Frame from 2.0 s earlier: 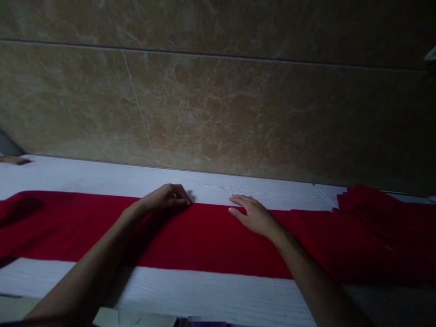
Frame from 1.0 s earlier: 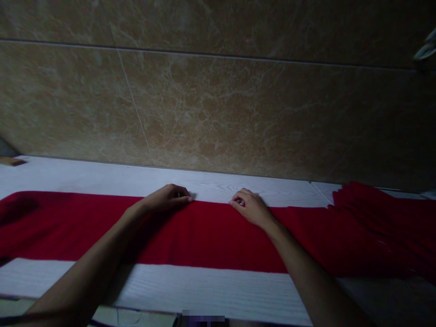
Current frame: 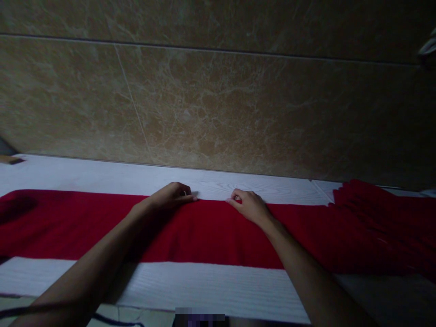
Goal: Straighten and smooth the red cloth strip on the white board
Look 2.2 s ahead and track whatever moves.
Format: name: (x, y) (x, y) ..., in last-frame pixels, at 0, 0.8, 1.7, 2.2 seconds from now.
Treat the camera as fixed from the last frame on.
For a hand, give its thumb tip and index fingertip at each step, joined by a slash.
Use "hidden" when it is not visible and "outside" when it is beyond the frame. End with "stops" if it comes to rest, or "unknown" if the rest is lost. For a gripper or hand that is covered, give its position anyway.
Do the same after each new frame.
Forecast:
left hand: (199, 198)/(188, 205) (185, 223)/(194, 202) (180, 199)/(178, 202) (181, 197)/(177, 201)
right hand: (228, 201)/(231, 202) (230, 244)/(227, 213) (179, 235)/(181, 210) (176, 224)/(178, 202)

